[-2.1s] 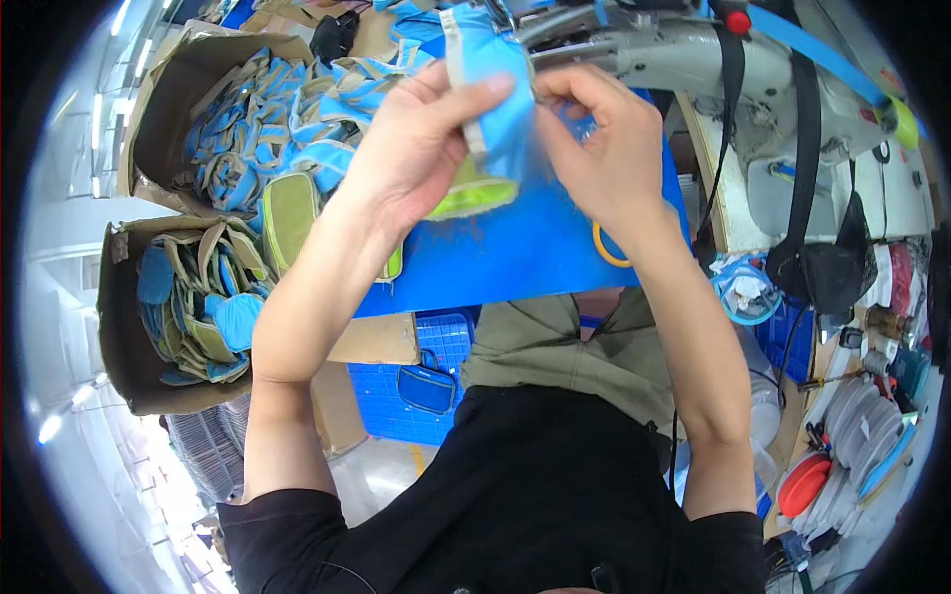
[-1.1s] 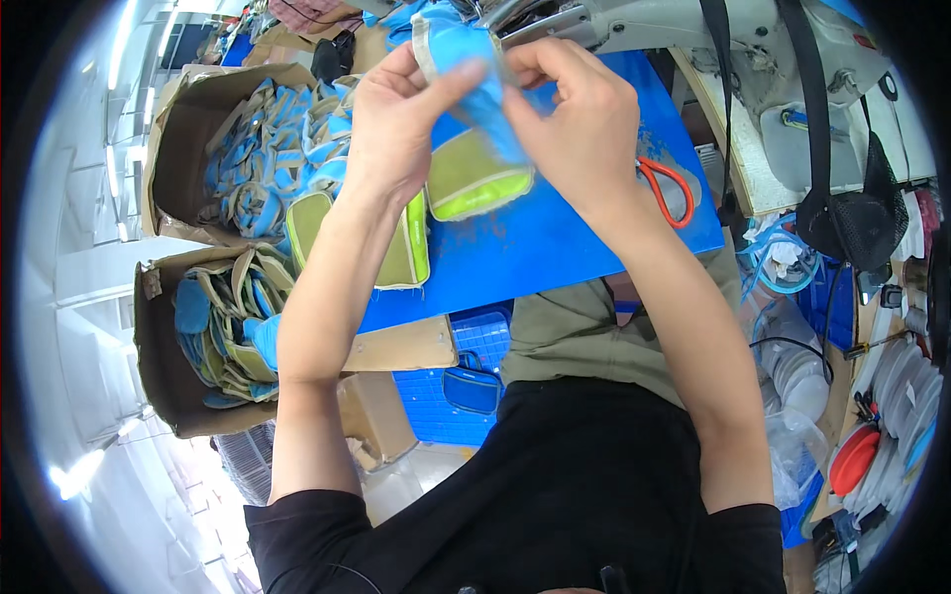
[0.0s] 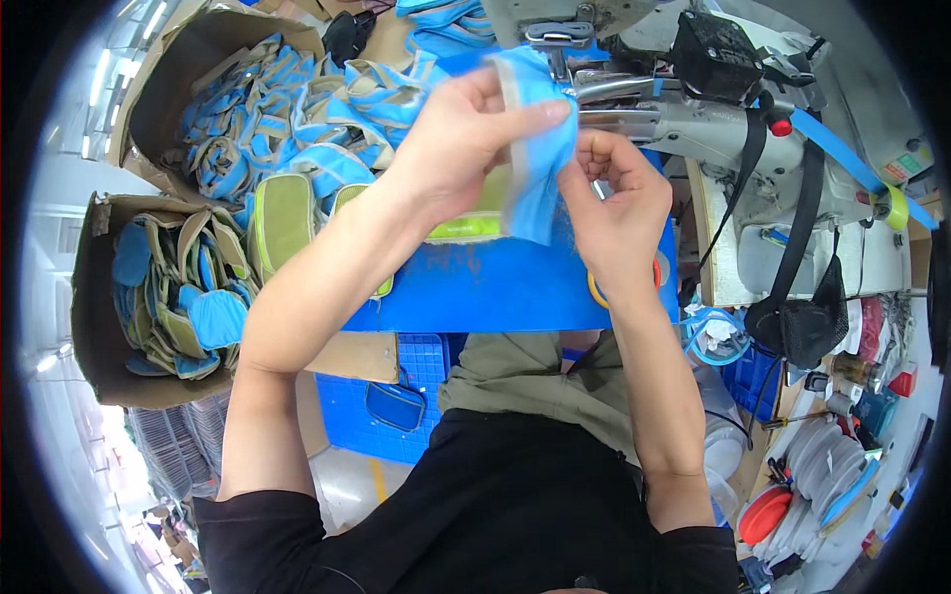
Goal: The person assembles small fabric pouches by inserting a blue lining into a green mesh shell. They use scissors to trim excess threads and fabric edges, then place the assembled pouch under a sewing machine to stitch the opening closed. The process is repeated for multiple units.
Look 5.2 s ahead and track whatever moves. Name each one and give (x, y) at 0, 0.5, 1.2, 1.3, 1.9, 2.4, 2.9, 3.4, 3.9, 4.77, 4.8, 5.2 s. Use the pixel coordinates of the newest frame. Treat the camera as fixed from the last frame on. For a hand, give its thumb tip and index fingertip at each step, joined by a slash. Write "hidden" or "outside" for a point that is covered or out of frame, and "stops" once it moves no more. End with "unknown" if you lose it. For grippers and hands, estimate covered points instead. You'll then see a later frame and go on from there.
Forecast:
green mesh pouch with blue lining: (535, 143) (532, 152) (541, 145) (543, 148) (533, 169) (533, 171) (552, 159) (551, 161) (536, 168) (536, 162) (538, 163) (537, 108)
left hand: (558, 115)/(554, 96) (546, 117)/(537, 82) (560, 117)/(547, 72) (561, 118)/(548, 76) (572, 110)/(542, 56) (570, 106)/(539, 58) (571, 98)/(542, 61) (571, 106)/(541, 66) (561, 88)/(548, 63) (546, 33)/(547, 31) (546, 34)/(548, 33) (534, 4)/(541, 6)
right hand: (566, 164)/(571, 144) (557, 156)/(565, 139) (549, 170)/(562, 161) (553, 174)/(565, 162) (566, 171)/(572, 157) (579, 170)/(571, 156) (695, 147)/(678, 138) (585, 141)/(585, 130) (582, 151)/(568, 139) (599, 159)/(575, 141) (600, 159)/(575, 142) (602, 129)/(597, 118)

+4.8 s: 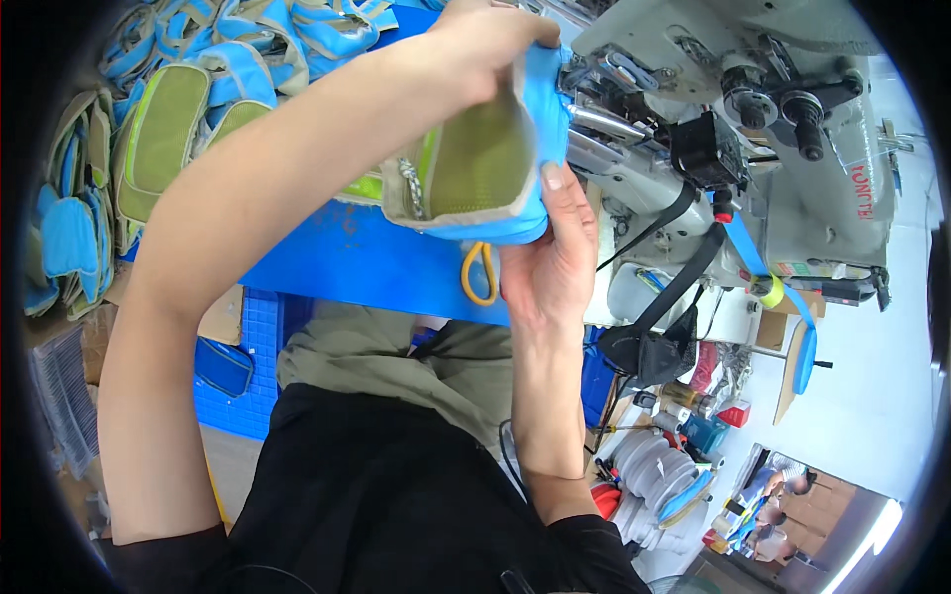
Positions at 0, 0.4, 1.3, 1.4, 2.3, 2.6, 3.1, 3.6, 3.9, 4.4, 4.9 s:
green mesh pouch with blue lining: (483, 148) (497, 94) (522, 60) (457, 80) (404, 237) (365, 224) (365, 271) (381, 304) (382, 398) (378, 393) (374, 375)
red and yellow handled scissors: (487, 255) (487, 255) (487, 255) (487, 255) (471, 297) (512, 276) (487, 247) stops
left hand: (553, 38)/(555, 37) (545, 1)/(548, 6) (504, 112)/(512, 111) (432, 126)/(451, 120) (351, 169)/(403, 177) (263, 176)/(312, 166) (345, 252)/(347, 215) (349, 248)/(361, 224) (346, 391)/(363, 377) (336, 358)/(373, 368) (379, 368)/(390, 360)
right hand: (560, 175)/(538, 147) (577, 150)/(570, 137) (876, 282)/(868, 268) (877, 301)/(872, 290) (436, 316)/(483, 260) (490, 288)/(532, 269) (425, 290)/(457, 259) (425, 265)/(434, 271) (414, 364)/(437, 373) (426, 336)/(445, 357) (403, 332)/(419, 340)

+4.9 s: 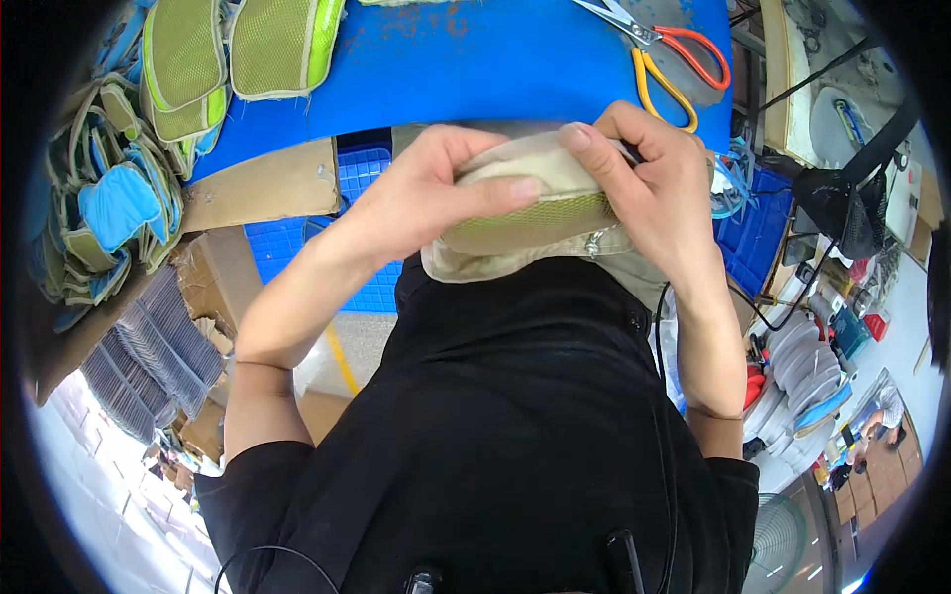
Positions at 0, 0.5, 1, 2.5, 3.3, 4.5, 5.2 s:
green mesh pouch with blue lining: (528, 208) (533, 208) (558, 174) (593, 259) (615, 169) (622, 203) (626, 152)
left hand: (537, 194)/(548, 185) (510, 128)/(543, 171) (515, 178)/(526, 142) (620, 202)/(627, 210) (570, 199)/(561, 157) (590, 150)/(636, 172) (647, 98)/(648, 146)
right hand: (568, 136)/(591, 152) (592, 107)/(589, 141) (638, 146)/(643, 112) (679, 166)/(642, 204) (707, 114)/(726, 168) (728, 137)/(698, 136) (676, 120)/(678, 151)

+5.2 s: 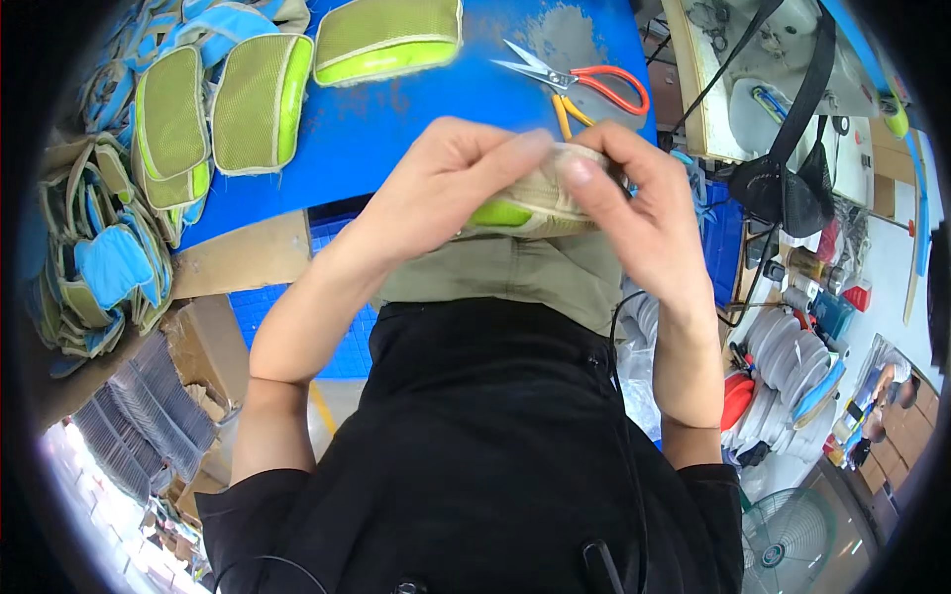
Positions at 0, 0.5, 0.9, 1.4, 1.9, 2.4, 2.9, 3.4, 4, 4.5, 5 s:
green mesh pouch with blue lining: (532, 193) (535, 190) (523, 254) (527, 254) (514, 244) (498, 224) (480, 206) (477, 168) (477, 139) (471, 144) (453, 137)
left hand: (538, 143)/(555, 183) (452, 168)/(465, 132) (488, 215)/(510, 201) (484, 183)/(539, 198) (464, 164)/(521, 191) (375, 137)/(440, 146) (354, 132)/(417, 128) (362, 122)/(420, 109) (331, 121)/(401, 102) (298, 126)/(371, 92) (467, 168)/(457, 121)
right hand: (565, 155)/(581, 182) (655, 165)/(633, 149) (571, 202)/(588, 214) (599, 156)/(586, 185) (588, 157)/(578, 187) (606, 161)/(575, 164) (600, 135)/(554, 140) (615, 133)/(559, 109) (619, 139)/(576, 106) (619, 141)/(576, 105) (607, 136)/(559, 104)

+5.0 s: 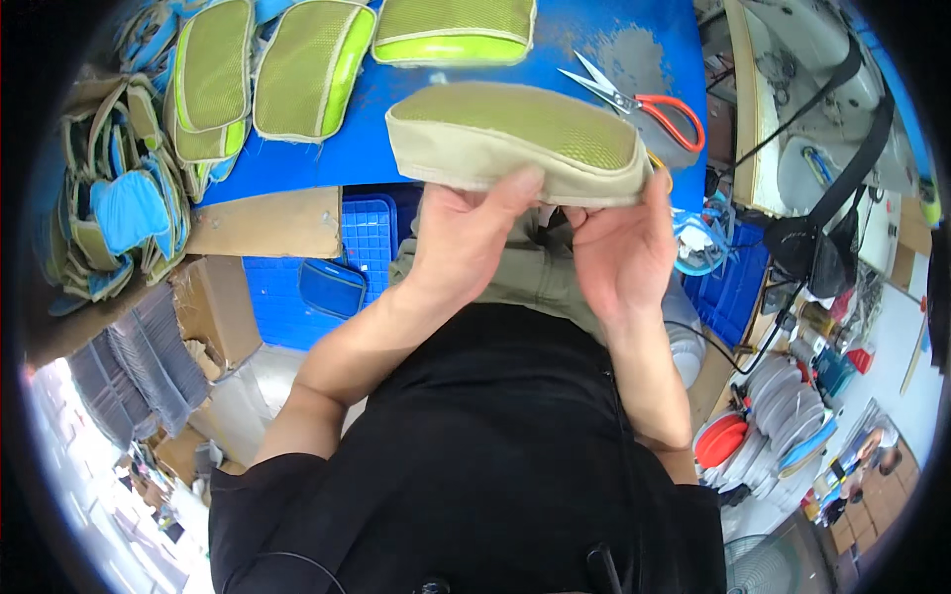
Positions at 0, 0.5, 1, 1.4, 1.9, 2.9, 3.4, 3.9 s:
green mesh pouch with blue lining: (517, 143) (527, 137) (515, 134) (475, 116) (516, 277) (440, 58) (478, 122) (487, 107)
red and yellow handled scissors: (636, 110) (636, 110) (636, 110) (636, 110) (636, 110) (629, 116) (609, 220) (552, 276)
left hand: (530, 178)/(525, 127) (509, 158)/(534, 105) (506, 165)/(522, 103) (482, 141)/(471, 80) (499, 314)/(499, 275) (422, 110)/(426, 93) (452, 96)/(478, 96) (462, 91)/(472, 105)
right hand: (668, 171)/(626, 128) (674, 177)/(637, 124) (669, 177)/(629, 131) (592, 190)/(540, 177) (529, 264)/(553, 220) (636, 160)/(665, 106) (606, 300)/(594, 203) (638, 267)/(500, 265)

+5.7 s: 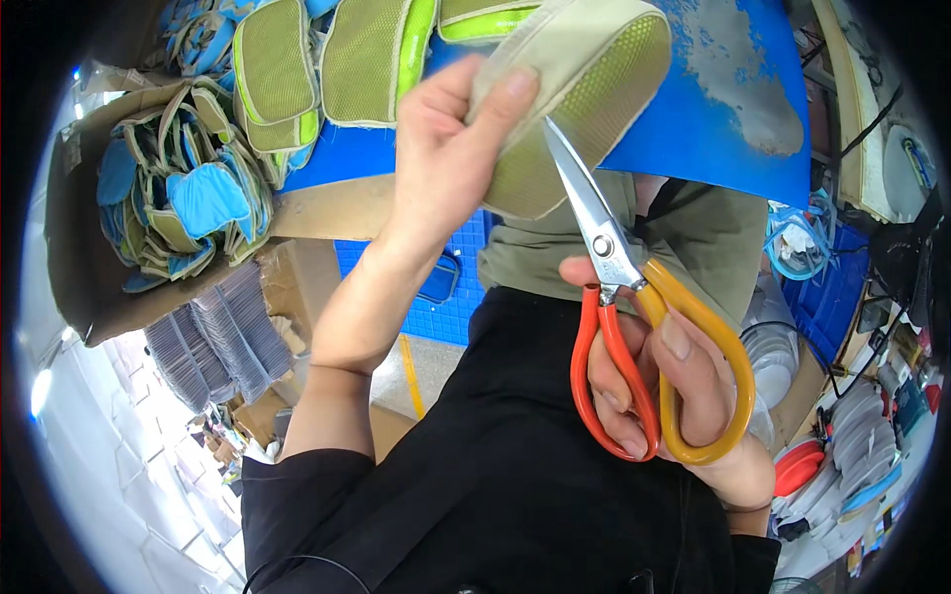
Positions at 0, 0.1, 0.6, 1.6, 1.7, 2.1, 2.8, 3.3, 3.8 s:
left hand: (529, 75)/(544, 78) (532, 80)/(543, 82) (529, 79)/(530, 100) (518, 75)/(531, 108) (517, 70)/(535, 99) (530, 72)/(541, 87) (513, 80)/(533, 88) (520, 80)/(514, 110) (520, 85)/(519, 109)
right hand: (673, 307)/(574, 267) (674, 309)/(574, 269) (668, 303)/(570, 274) (615, 324)/(572, 277) (619, 325)/(575, 274) (666, 314)/(576, 282) (660, 310)/(573, 272) (659, 311)/(567, 277) (650, 312)/(572, 276)

